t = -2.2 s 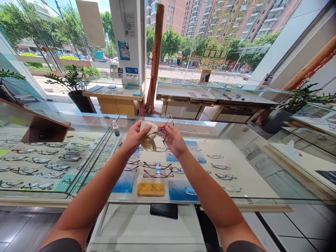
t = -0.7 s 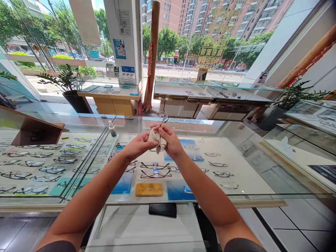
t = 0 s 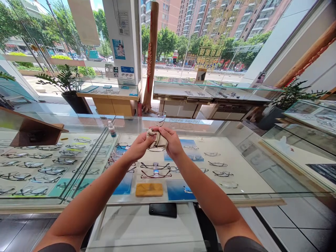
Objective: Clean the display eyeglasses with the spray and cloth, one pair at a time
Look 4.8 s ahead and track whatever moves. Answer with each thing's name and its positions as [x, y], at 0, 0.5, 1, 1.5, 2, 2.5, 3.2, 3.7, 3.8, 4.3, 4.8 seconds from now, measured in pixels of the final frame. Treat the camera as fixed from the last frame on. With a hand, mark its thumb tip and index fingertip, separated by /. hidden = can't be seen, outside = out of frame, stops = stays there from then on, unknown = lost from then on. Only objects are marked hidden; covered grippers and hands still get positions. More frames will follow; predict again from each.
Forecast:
thin metal-framed eyeglasses: [158, 134] [156, 134] [154, 129] [153, 134] [152, 136] [152, 133] [151, 134] [149, 136] [151, 134] [160, 132] [156, 132]
beige cleaning cloth: [156, 139] [154, 142] [148, 129] [147, 129] [144, 130] [145, 129] [145, 130] [142, 132] [141, 128] [134, 131] [140, 132]
left hand: [157, 135]/[160, 136] [155, 131]/[158, 136] [146, 125]/[151, 130] [154, 134]/[151, 129] [150, 129]/[147, 132] [151, 135]/[148, 130] [151, 136]/[149, 132] [143, 123]/[143, 132] [139, 121]/[140, 127] [132, 120]/[132, 125] [153, 134]/[148, 120]
right hand: [159, 128]/[154, 132] [157, 130]/[156, 133] [156, 130]/[156, 135] [152, 136]/[152, 142] [149, 141]/[149, 146] [152, 136]/[153, 143] [153, 135]/[153, 142] [148, 139]/[149, 145] [151, 137]/[152, 142] [160, 127]/[160, 135] [159, 131]/[160, 138]

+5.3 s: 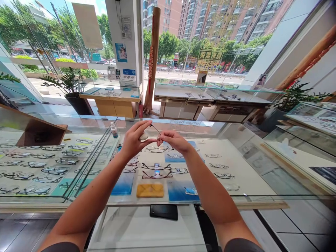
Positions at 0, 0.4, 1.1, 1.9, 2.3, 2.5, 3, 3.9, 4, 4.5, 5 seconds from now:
thin metal-framed eyeglasses: [156, 135] [156, 132] [153, 88] [157, 86] [160, 86] [160, 86] [159, 85] [157, 87] stops
beige cleaning cloth: [142, 136] [140, 132] [122, 98] [124, 96] [126, 96] [127, 97] [128, 98] [126, 100] [126, 100] [125, 99] [124, 97]
left hand: [157, 140]/[153, 122] [154, 136]/[147, 120] [148, 98]/[124, 74] [151, 97]/[134, 82] [151, 96]/[136, 82] [150, 96]/[136, 81] [149, 94]/[136, 84] [148, 95]/[131, 85] [147, 95]/[130, 84] stops
right hand: [160, 136]/[161, 143] [165, 129]/[162, 130] [164, 106]/[174, 87] [170, 99]/[179, 85] [173, 98]/[184, 84] [173, 98]/[185, 82] [175, 96]/[188, 81] [173, 96]/[182, 85] [173, 96]/[180, 86] [171, 97]/[178, 87] [171, 95]/[181, 87]

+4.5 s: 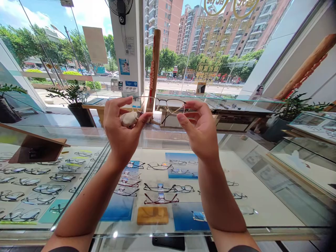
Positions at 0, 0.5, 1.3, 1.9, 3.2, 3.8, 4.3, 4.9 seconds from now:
thin metal-framed eyeglasses: [160, 104] [161, 104] [158, 103] [158, 106] [164, 110] [165, 109] [164, 110] [164, 120]
beige cleaning cloth: [129, 118] [128, 116] [130, 115] [130, 118] [135, 120] [137, 121] [135, 121] [140, 124]
left hand: [151, 114]/[134, 102] [151, 112]/[135, 100] [151, 114]/[134, 97] [152, 114]/[131, 98] [158, 118]/[139, 101] [158, 117]/[139, 99] [159, 119]/[136, 104] [164, 130]/[148, 109]
right hand: [177, 115]/[184, 104] [177, 114]/[188, 105] [172, 118]/[183, 103] [178, 112]/[183, 103] [193, 108]/[192, 105] [193, 108]/[192, 104] [191, 108]/[192, 106] [174, 120]/[172, 122]

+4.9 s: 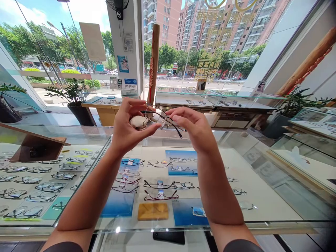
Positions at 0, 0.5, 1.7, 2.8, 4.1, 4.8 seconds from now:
thin metal-framed eyeglasses: [162, 118] [163, 121] [159, 121] [164, 171] [163, 153] [158, 116]
beige cleaning cloth: [139, 122] [142, 122] [142, 123] hidden [161, 148] [137, 129]
left hand: [163, 127]/[146, 106] [162, 126]/[150, 107] [155, 124]/[153, 127] [158, 172]/[160, 173] [163, 152]/[161, 153] [159, 119]/[153, 121]
right hand: [173, 117]/[170, 119] [168, 123]/[168, 126] [177, 114]/[173, 109] [182, 110]/[181, 114] [177, 113]/[174, 114] [165, 119]/[164, 122]

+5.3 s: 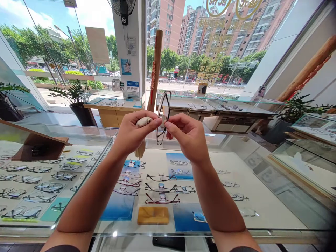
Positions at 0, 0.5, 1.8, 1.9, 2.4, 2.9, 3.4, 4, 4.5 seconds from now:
thin metal-framed eyeglasses: [163, 118] [164, 116] [156, 103] [158, 104] [160, 121] [164, 116] [176, 115] [172, 116] [171, 116]
beige cleaning cloth: [142, 130] [141, 128] [140, 120] [141, 119] [147, 122] [147, 133] [153, 145] [158, 154] [158, 154]
left hand: [164, 120]/[159, 123] [161, 118]/[156, 121] [157, 113]/[152, 117] [157, 114]/[153, 118] [163, 119]/[158, 122] [163, 120]/[160, 122] [157, 143]/[164, 139] [126, 139]/[121, 131] [123, 149]/[120, 141]
right hand: [163, 124]/[166, 126] [167, 121]/[169, 125] [161, 129]/[159, 109] [167, 124]/[167, 104] [160, 127]/[160, 115] [154, 128]/[153, 122] [166, 122]/[163, 116] [165, 124]/[161, 119] [163, 126]/[159, 122]

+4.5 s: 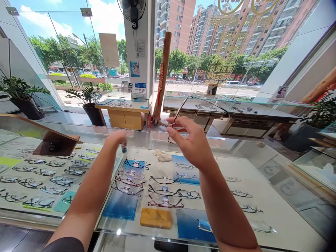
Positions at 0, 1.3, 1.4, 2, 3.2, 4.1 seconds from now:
thin metal-framed eyeglasses: [176, 118] [173, 120] [175, 119] [166, 129] [159, 133] [171, 129]
small spray bottle: [124, 145] [138, 113] [137, 121] [130, 124] [136, 124] [139, 130]
left hand: [129, 149]/[127, 142] [144, 109]/[147, 104] [143, 110]/[152, 116] [150, 112]/[150, 132] [152, 113]/[145, 131] [147, 118]/[146, 123]
right hand: [168, 128]/[164, 125] [169, 125]/[163, 126] [171, 125]/[164, 129] [159, 131]/[154, 139] [159, 127]/[155, 134] [173, 117]/[168, 122]

